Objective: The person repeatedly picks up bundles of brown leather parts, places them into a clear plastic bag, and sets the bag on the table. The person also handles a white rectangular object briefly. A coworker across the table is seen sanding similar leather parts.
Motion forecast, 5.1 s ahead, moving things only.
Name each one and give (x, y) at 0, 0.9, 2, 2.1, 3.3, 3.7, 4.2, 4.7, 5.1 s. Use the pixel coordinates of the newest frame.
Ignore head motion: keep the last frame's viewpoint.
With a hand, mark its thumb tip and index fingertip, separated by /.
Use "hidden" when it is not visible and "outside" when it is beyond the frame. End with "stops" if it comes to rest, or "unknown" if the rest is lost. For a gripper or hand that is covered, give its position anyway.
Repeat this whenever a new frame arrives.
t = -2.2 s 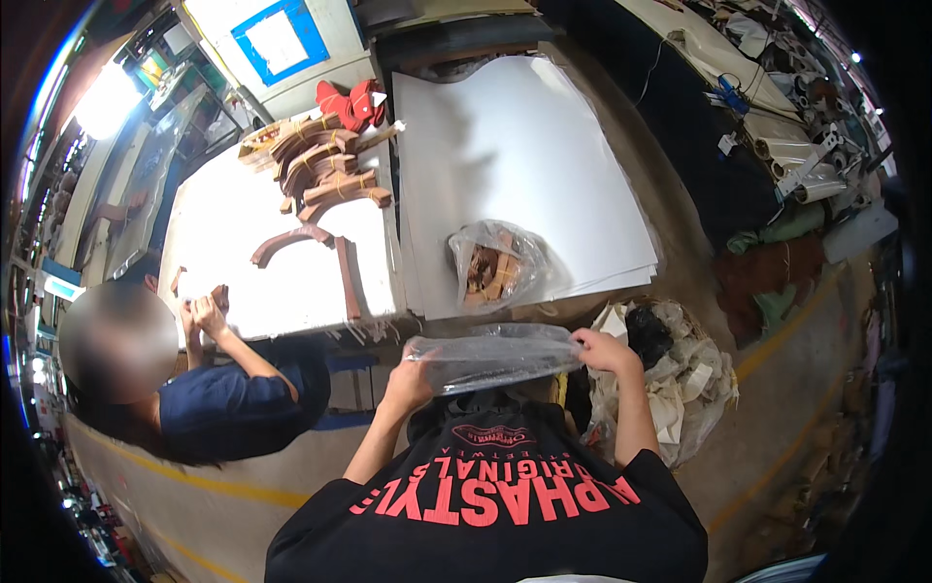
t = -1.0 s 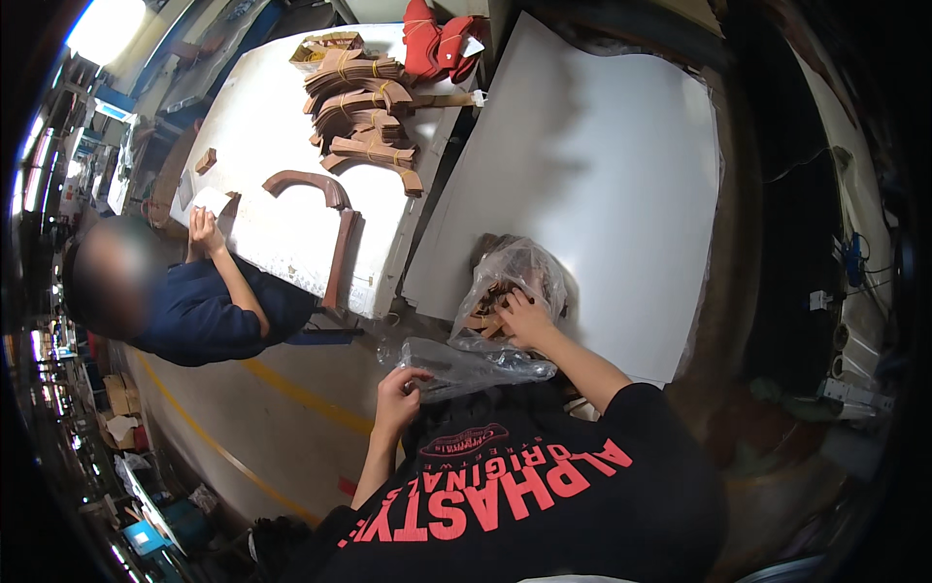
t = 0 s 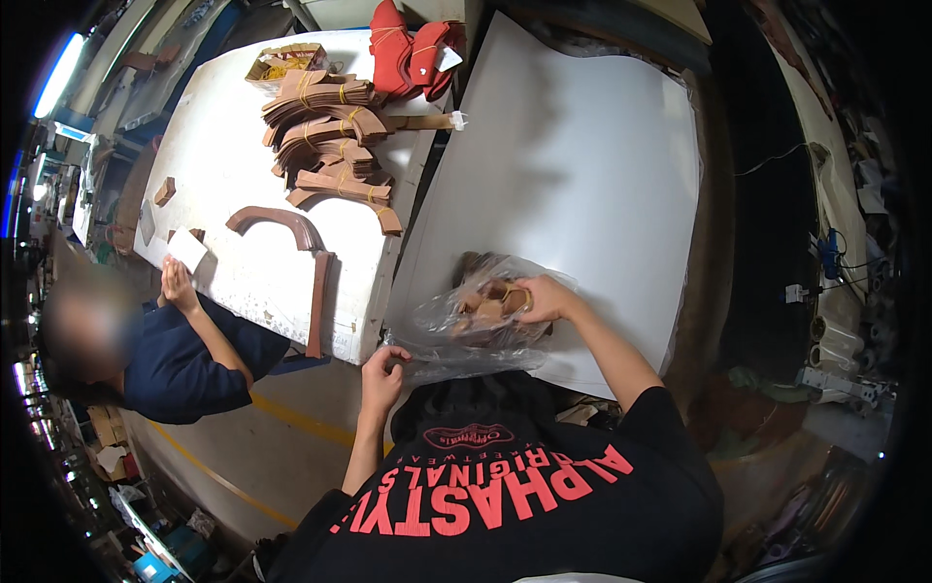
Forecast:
clear plastic bag: (459, 347) (489, 312) (492, 322) (492, 322) (469, 366) (463, 358) (455, 348) (441, 330) (460, 326)
crumpled clear bag of leather parts: (502, 291) (568, 248) (570, 276) (571, 276) (621, 343) stops
bundle of brown leather parts: (495, 303) (618, 224) (641, 244) (642, 245) (522, 309) (518, 299) (544, 326) (582, 319) (548, 321)
left hand: (394, 368)/(403, 357) (432, 302)/(450, 291) (445, 325)/(467, 318) (445, 326)/(467, 319) (464, 347)/(496, 292) (477, 337)/(491, 281) (418, 335)/(452, 313) (401, 312)/(420, 274) (421, 355)/(479, 275)
right hand: (519, 320)/(515, 293) (629, 258)/(638, 226) (639, 285)/(643, 263) (640, 282)/(644, 261) (553, 300)/(532, 284) (535, 302)/(509, 286) (568, 321)/(531, 296) (608, 316)/(553, 285) (586, 334)/(529, 276)

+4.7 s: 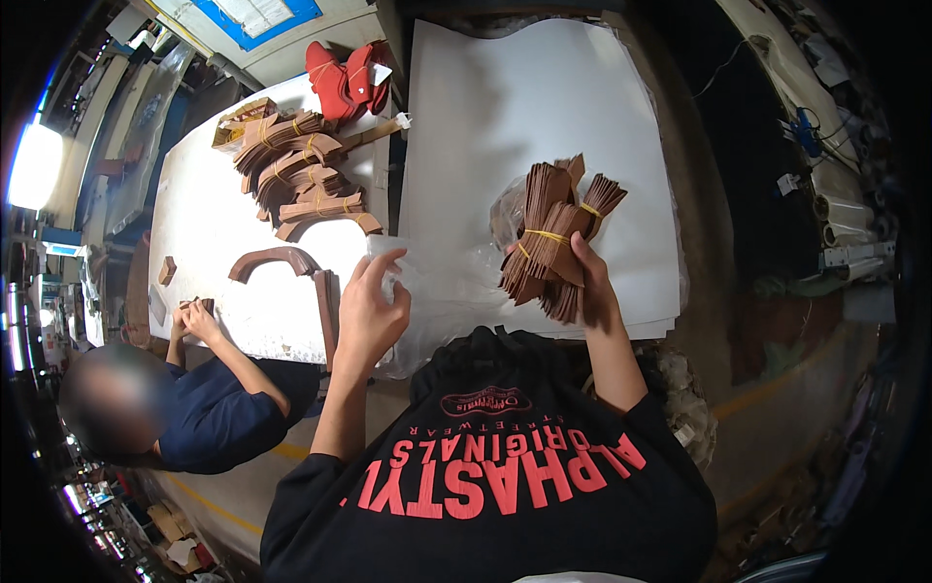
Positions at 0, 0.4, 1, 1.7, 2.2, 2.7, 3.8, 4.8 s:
clear plastic bag: (437, 299) (438, 270) (467, 239) (490, 297) (459, 255) (512, 223) (503, 270) (486, 305)
bundle of brown leather parts: (558, 238) (517, 237) (455, 276) (535, 281) (482, 271) (487, 222) (500, 203) (472, 265)
left hand: (395, 292)/(403, 253) (412, 310)/(440, 217) (417, 291)/(417, 194) (433, 352)/(429, 283) (491, 357)/(542, 298) (503, 335)/(522, 283) (438, 304)/(434, 277) (465, 349)/(474, 348)
right hand: (583, 229)/(528, 225) (563, 247)/(496, 218) (473, 315)/(455, 274) (519, 302)/(514, 285) (479, 306)/(481, 276) (540, 223)/(517, 210) (547, 203)/(514, 187) (474, 270)/(471, 277)

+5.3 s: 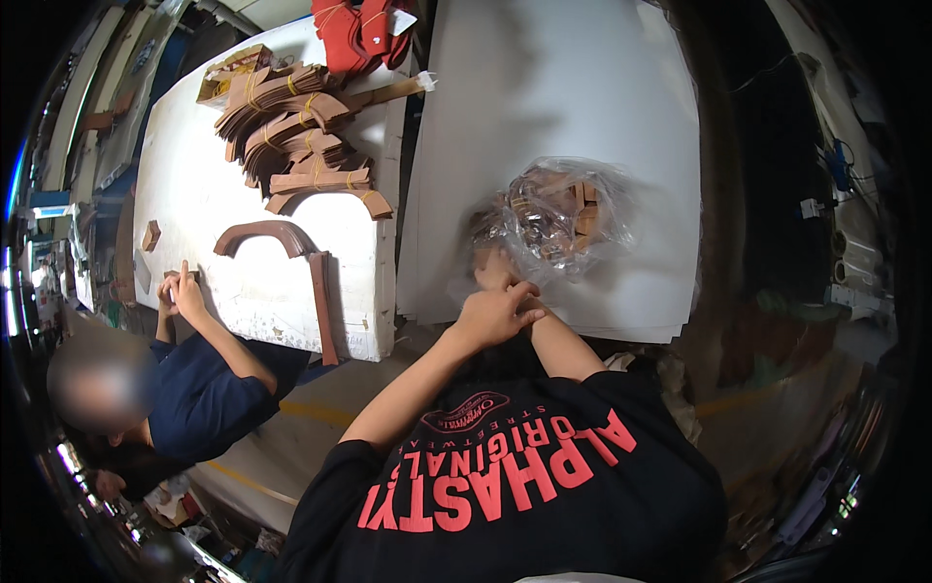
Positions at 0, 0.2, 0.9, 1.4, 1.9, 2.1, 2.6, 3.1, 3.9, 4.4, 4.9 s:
clear plastic bag: (502, 262) (488, 279) (510, 294) (522, 294) (539, 298) (542, 294) (533, 307) (527, 304) (527, 305) (533, 305) (543, 311)
crumpled clear bag of leather parts: (568, 211) (568, 211) (568, 211) (568, 211) (568, 211) (568, 211) (568, 211) (568, 211) (568, 211) (577, 219) (598, 231)
bundle of brown leather parts: (489, 240) (492, 243) (523, 281) (522, 284) (521, 294) stops
bundle of curved brown leather parts: (571, 204) (571, 204) (571, 204) (571, 204) (571, 204) (571, 204) (571, 204) (571, 208) (569, 214) (562, 228) (673, 241)
left hand: (526, 309)/(532, 289) (480, 290)/(492, 284) (454, 338)/(443, 263) (478, 309)/(490, 283) (464, 292)/(464, 265) (475, 294)/(470, 287) (496, 322)/(492, 316) (497, 336)/(487, 333) (483, 322)/(474, 320) (482, 327)/(473, 322) (493, 305)/(492, 305)
right hand: (478, 272)/(490, 250) (492, 303)/(489, 284) (555, 289)/(553, 267) (566, 300)/(567, 302) (635, 276)/(644, 268) (594, 214)/(593, 205) (534, 231)/(519, 219) (520, 221)/(541, 193) (525, 243)/(538, 215) (553, 232)/(561, 213) (722, 261)/(675, 225)

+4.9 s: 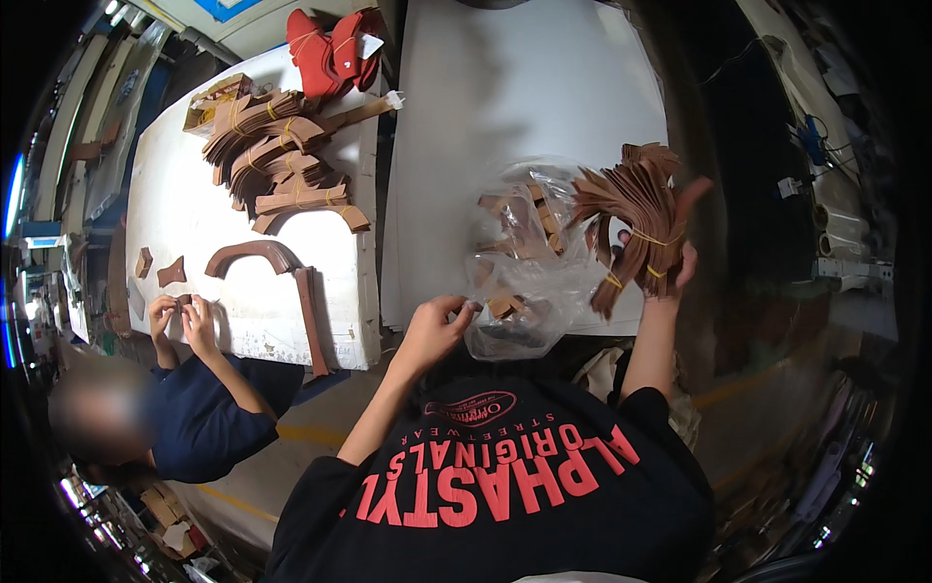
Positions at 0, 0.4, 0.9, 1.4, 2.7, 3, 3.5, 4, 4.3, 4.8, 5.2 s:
clear plastic bag: (521, 309) (501, 302) (470, 332) (470, 337) (498, 280) (508, 280) (490, 280) (492, 279) (495, 289) (501, 290) (506, 295)
bundle of curved brown leather parts: (638, 226) (559, 256) (498, 286) (457, 284) (606, 259) (596, 256) (556, 238) (502, 287) (514, 287) stops
left hand: (472, 307)/(472, 307) (477, 298)/(474, 284) (441, 274)/(465, 272) (466, 286)/(452, 264) (464, 276)/(454, 273) (450, 266)/(426, 252) (444, 276)/(441, 287) (436, 267)/(451, 285) (449, 283)/(455, 290) (460, 293)/(462, 307) (463, 309)/(459, 309)
right hand: (693, 241)/(643, 212) (589, 255)/(551, 248) (507, 301)/(494, 260) (473, 304)/(481, 266) (620, 264)/(608, 243) (624, 257)/(608, 242) (573, 263)/(556, 219) (497, 300)/(495, 265) (507, 284)/(507, 270) (503, 298)/(514, 269) (522, 303)/(543, 283)

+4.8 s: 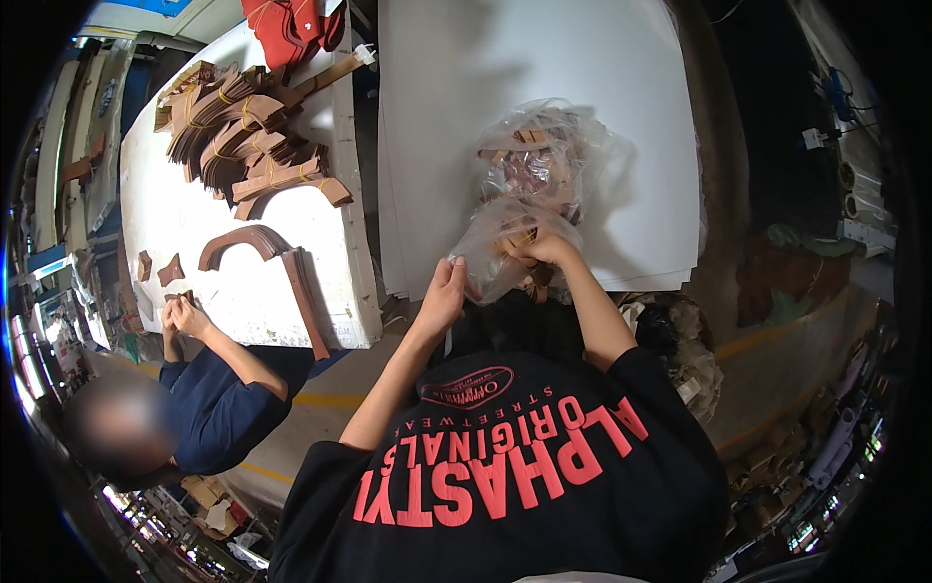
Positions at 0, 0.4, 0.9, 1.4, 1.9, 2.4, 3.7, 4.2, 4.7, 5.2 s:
clear plastic bag: (507, 251) (514, 254) (528, 255) (530, 258) (537, 259) (548, 276) (507, 276) (500, 276) (496, 269) (494, 270)
bundle of curved brown leather parts: (521, 248) (524, 251) (534, 257) (534, 257) (534, 257) (523, 261) (504, 265) (501, 257) stops
left hand: (462, 257)/(466, 271) (467, 273)/(463, 273) (464, 255)/(481, 258) (464, 248)/(481, 253) (464, 237)/(480, 242) (459, 241)/(477, 246) (411, 253)/(421, 253) stops
right hand: (512, 254)/(524, 221) (533, 259)/(556, 235) (574, 298)/(583, 285) (593, 289)/(584, 283) (597, 299)/(594, 300) (532, 274)/(542, 259) (567, 292)/(558, 271) (501, 246)/(497, 230) (496, 240)/(494, 225) (495, 238)/(491, 223)

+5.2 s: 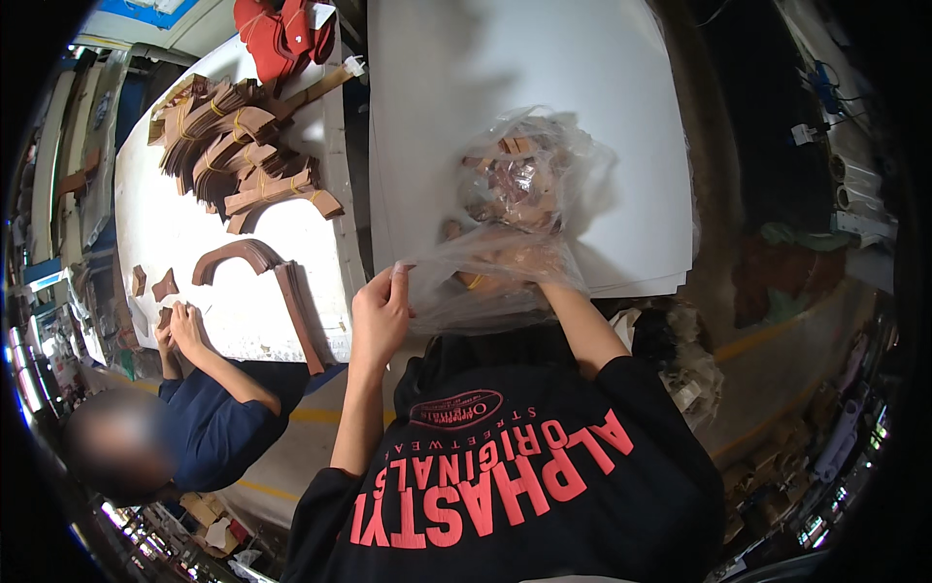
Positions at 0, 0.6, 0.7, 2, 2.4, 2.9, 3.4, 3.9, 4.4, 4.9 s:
clear plastic bag: (488, 280) (498, 283) (499, 284) (497, 277) (494, 278) (494, 281) (505, 278) (483, 289) (473, 294) (490, 286)
crumpled clear bag of leather parts: (524, 172) (524, 172) (524, 172) (524, 176) (526, 171) (520, 176) (497, 189) stops
bundle of brown leather parts: (513, 171) (513, 171) (510, 167) (512, 179) (514, 177) (510, 182) (520, 173) (574, 221) (525, 246) (486, 240)
left hand: (403, 265)/(411, 269) (428, 277)/(433, 283) (430, 279)/(434, 285) (433, 285)/(429, 302) (429, 288)/(425, 301) (427, 290)/(424, 305) (443, 286)/(435, 296) (426, 263)/(427, 267) (425, 262)/(438, 264) (425, 260)/(441, 262)
right hand: (489, 249)/(484, 234) (515, 177)/(527, 163) (502, 194)/(507, 180) (530, 194)/(522, 173) (533, 191)/(526, 163) (535, 201)/(526, 171) (546, 184)/(531, 165) (618, 210)/(554, 195) (557, 241)/(511, 239) (481, 294)/(491, 237)

